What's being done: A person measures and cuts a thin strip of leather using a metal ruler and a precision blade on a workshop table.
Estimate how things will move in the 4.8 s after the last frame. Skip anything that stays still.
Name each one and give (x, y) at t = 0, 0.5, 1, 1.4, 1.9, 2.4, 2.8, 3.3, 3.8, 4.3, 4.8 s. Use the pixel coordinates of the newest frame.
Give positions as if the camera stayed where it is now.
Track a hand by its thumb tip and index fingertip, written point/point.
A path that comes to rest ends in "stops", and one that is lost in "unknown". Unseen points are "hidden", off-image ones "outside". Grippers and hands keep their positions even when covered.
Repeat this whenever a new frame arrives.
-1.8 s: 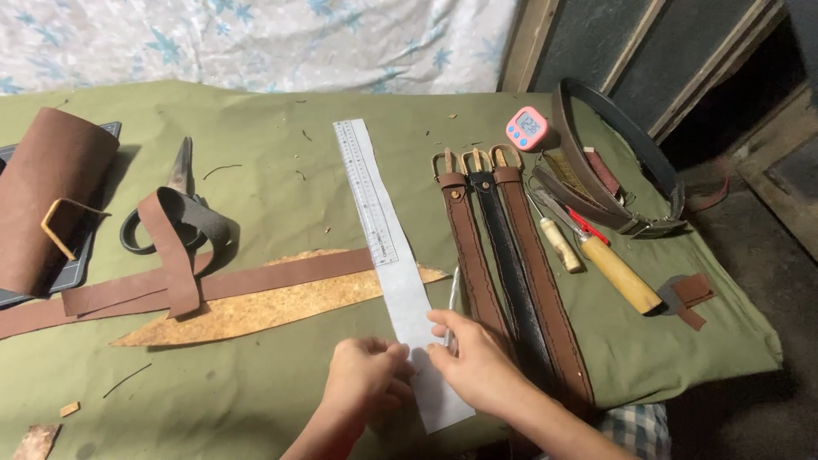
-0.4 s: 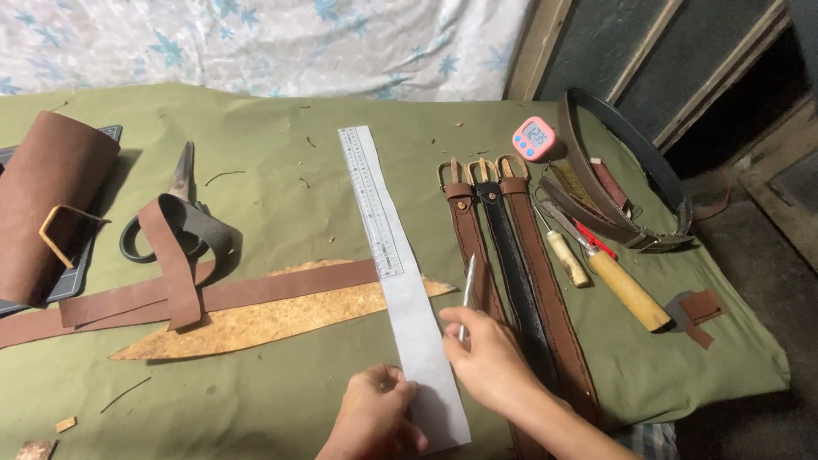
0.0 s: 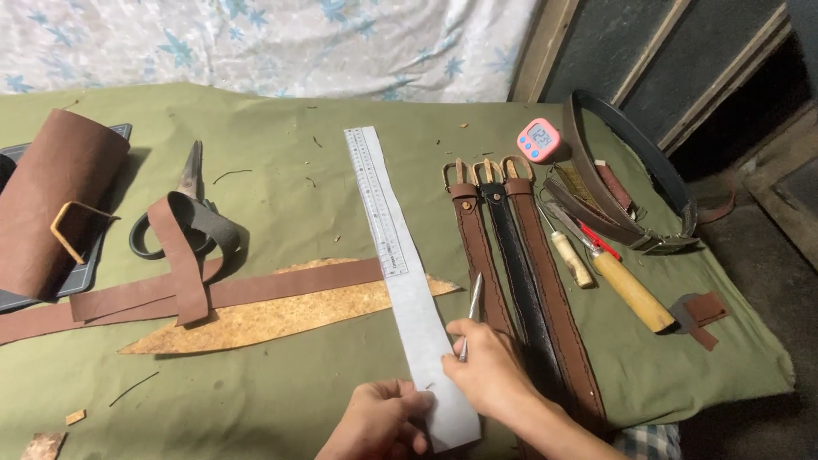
clear ruler: (376, 202) (379, 220) (384, 235) stops
white paper strip: (412, 291) (418, 309) (420, 321) (417, 315) (411, 304) (407, 300) stops
silver pen-like blade: (472, 314) (474, 316) (473, 340) (475, 315) (428, 224) (406, 223) (399, 228) (396, 229) (427, 234) (402, 251) (402, 251)
left hand: (432, 393)/(426, 405) (449, 439)/(428, 441) (404, 390)/(397, 400) (368, 243)/(362, 233) (379, 220)/(365, 207) (377, 223)/(363, 206) (377, 224)/(363, 206) stops
right hand: (449, 358)/(448, 327) (456, 357)/(447, 337) (467, 387)/(451, 369) (469, 356)/(455, 343) (417, 279)/(414, 240) (408, 292)/(410, 246) (405, 296)/(407, 252) (387, 304)/(406, 253) (437, 274)/(420, 265) (410, 325)/(412, 285) (406, 333)/(406, 273)

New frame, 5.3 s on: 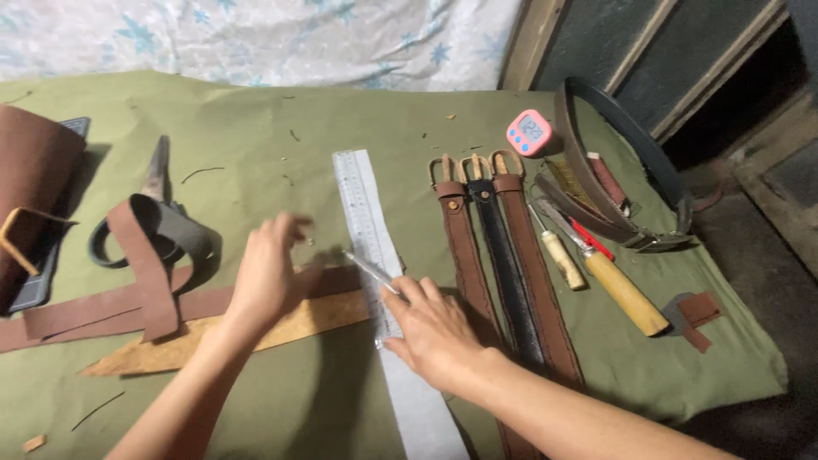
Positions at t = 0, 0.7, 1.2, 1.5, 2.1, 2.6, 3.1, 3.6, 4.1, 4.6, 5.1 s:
silver pen-like blade: (373, 272) (375, 277) (374, 277) (373, 275) (373, 275) (382, 275) (393, 270) (393, 273) (390, 268) (394, 271) (405, 272)
pointed cork piece: (279, 326) (212, 349) (214, 320) (210, 304) (196, 317) (228, 306) (242, 311) (229, 330) (151, 289) (128, 323) (114, 313)
brown leather strip: (211, 302) (205, 305) (209, 288) (207, 271) (199, 267) (218, 267) (202, 264) (193, 273) (112, 237) (70, 271) (77, 271)
left hand: (331, 262)/(313, 228) (308, 333)/(322, 287) (305, 326)/(319, 283) (301, 318)/(317, 277) (307, 311)/(330, 273) (349, 242)/(351, 238) (321, 295)/(313, 253) (310, 268)/(301, 262) (221, 231)/(218, 222) (203, 223)/(170, 207) (372, 275)/(350, 266)
right hand: (387, 345)/(383, 289) (378, 362)/(380, 294) (380, 360)/(381, 292) (381, 358)/(381, 293) (381, 360)/(378, 293) (384, 359)/(387, 293) (381, 356)/(395, 283) (381, 357)/(394, 284) (383, 356)/(396, 285) (382, 357)/(396, 285) (395, 352)/(407, 304)

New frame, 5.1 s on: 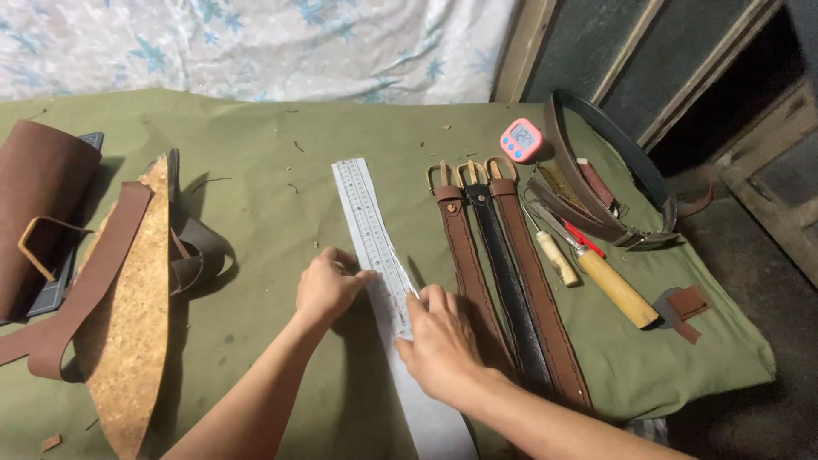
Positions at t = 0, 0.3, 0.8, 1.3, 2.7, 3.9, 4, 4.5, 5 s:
left hand: (373, 274)/(353, 267) (370, 279)/(353, 267) (368, 275)/(353, 260) (368, 282)/(353, 258) (363, 284)/(353, 251) stops
right hand: (398, 346)/(407, 301) (398, 347)/(403, 296) (392, 341)/(401, 292) (383, 336)/(399, 295) (416, 329)/(399, 298) (409, 334)/(395, 293) (409, 334)/(395, 293) (405, 336)/(394, 293) (385, 341)/(393, 295)

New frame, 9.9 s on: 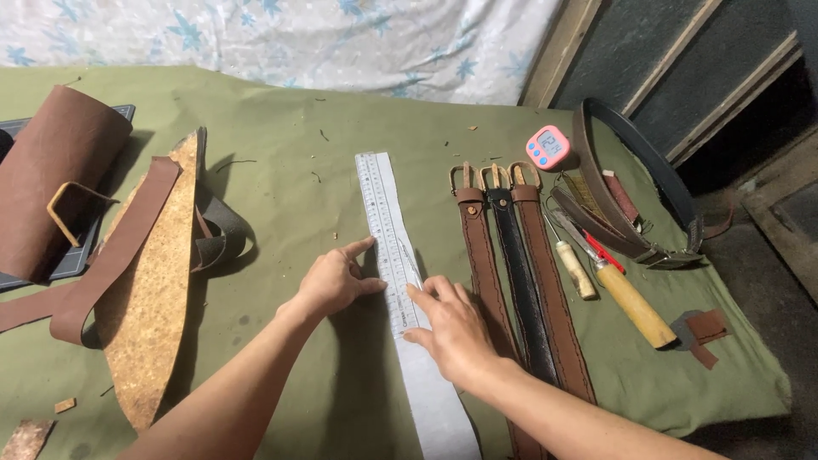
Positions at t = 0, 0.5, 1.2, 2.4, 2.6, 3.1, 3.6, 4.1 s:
silver pen-like blade: (409, 264) (406, 269) (406, 269) (410, 280) (420, 281) (416, 289) (420, 283) (429, 268)
right hand: (406, 338)/(407, 289) (407, 339)/(407, 289) (406, 339)/(407, 290) (436, 321)/(411, 312) (428, 331)/(406, 306) (412, 346)/(413, 308) (406, 343)/(418, 306) (396, 338)/(416, 309)

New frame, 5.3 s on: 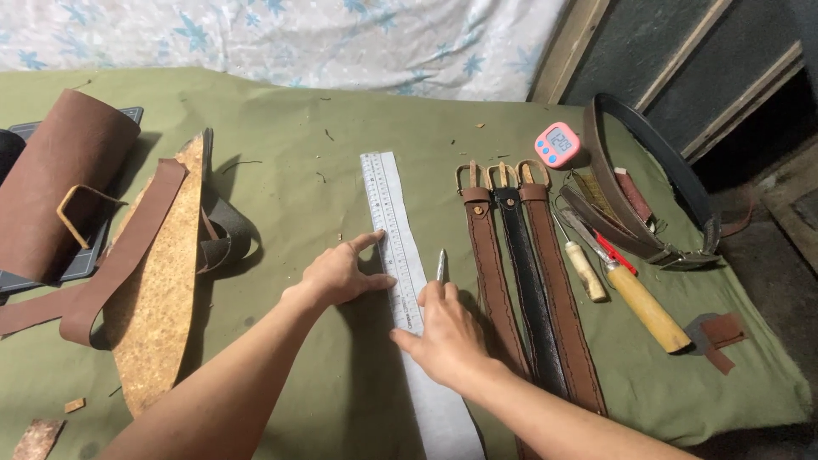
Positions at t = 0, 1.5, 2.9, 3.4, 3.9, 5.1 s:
silver pen-like blade: (441, 270) (408, 287) (411, 282) (409, 282) (406, 279) (411, 284)
brown leather strip: (129, 248) (129, 248) (129, 248) (129, 248) (129, 248) (169, 178)
left hand: (394, 282)/(378, 233) (394, 284)/(389, 222) (395, 286)/(389, 224) (396, 286)/(389, 224) (396, 287)/(386, 218) (188, 197)/(179, 182)
right hand: (394, 333)/(420, 307) (419, 345)/(412, 306) (416, 341)/(411, 306) (418, 339)/(412, 307) (423, 339)/(412, 307) (429, 333)/(411, 301)

